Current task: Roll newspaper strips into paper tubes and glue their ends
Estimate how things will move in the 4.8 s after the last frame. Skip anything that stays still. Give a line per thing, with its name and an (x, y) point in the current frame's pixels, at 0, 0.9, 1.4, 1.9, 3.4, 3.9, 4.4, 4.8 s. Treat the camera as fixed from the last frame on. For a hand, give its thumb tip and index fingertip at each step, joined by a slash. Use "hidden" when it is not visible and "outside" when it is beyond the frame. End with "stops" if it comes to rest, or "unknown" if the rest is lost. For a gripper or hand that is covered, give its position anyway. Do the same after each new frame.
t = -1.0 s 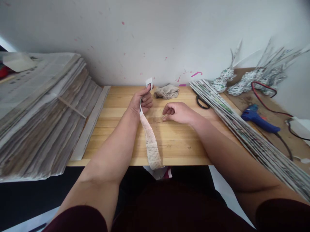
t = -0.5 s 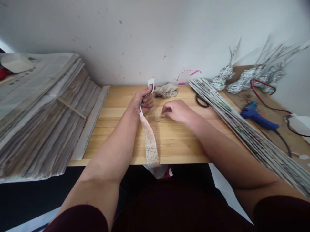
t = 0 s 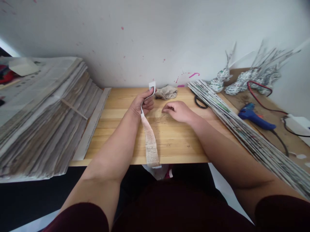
long newspaper strip: (148, 129) (147, 129) (147, 130) (143, 130) (141, 127) (150, 130) (164, 129) (164, 129)
left hand: (154, 89)/(155, 92) (155, 89)/(156, 92) (154, 89)/(155, 92) (154, 89)/(156, 92) (156, 90)/(155, 92) (165, 92)/(164, 95) (169, 94)/(168, 95) (165, 94)/(166, 94)
right hand: (163, 111)/(162, 112) (162, 115)/(162, 114) (158, 115)/(159, 105) (179, 158)/(169, 157) (180, 106)/(179, 109) (166, 92)/(170, 90) (170, 94)/(170, 90) (178, 105)/(171, 118)

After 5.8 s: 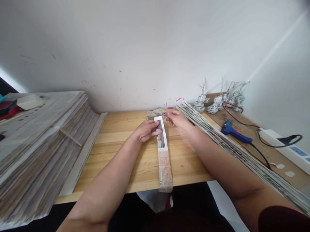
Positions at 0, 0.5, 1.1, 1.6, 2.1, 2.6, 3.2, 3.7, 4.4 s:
left hand: (160, 123)/(161, 122) (161, 124)/(164, 123) (164, 123)/(165, 124) (159, 116)/(160, 118) (161, 117)/(161, 118) (164, 120)/(163, 124) (165, 120)/(163, 124) stops
right hand: (165, 112)/(165, 116) (165, 118)/(165, 121) (163, 121)/(161, 123) (174, 109)/(164, 115) (173, 111)/(164, 115) (164, 120)/(160, 121) (166, 115)/(166, 122) (163, 121)/(160, 124) (164, 122)/(161, 123)

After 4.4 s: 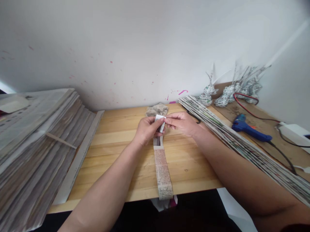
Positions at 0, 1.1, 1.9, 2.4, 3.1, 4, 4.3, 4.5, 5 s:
left hand: (167, 118)/(164, 123) (168, 123)/(168, 125) (165, 121)/(166, 124) (163, 118)/(164, 121) (168, 125)/(167, 126) (167, 125)/(166, 126) (164, 123)/(165, 124) stops

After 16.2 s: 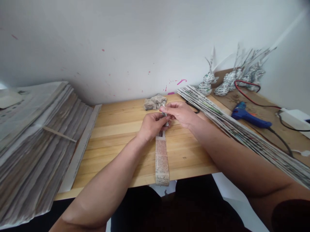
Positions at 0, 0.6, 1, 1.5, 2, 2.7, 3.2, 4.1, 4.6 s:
left hand: (172, 116)/(171, 120) (174, 120)/(173, 120) (172, 120)/(175, 121) (175, 123)/(177, 122) (176, 122)/(176, 123) (177, 123)/(177, 124) (178, 124)/(178, 124) stops

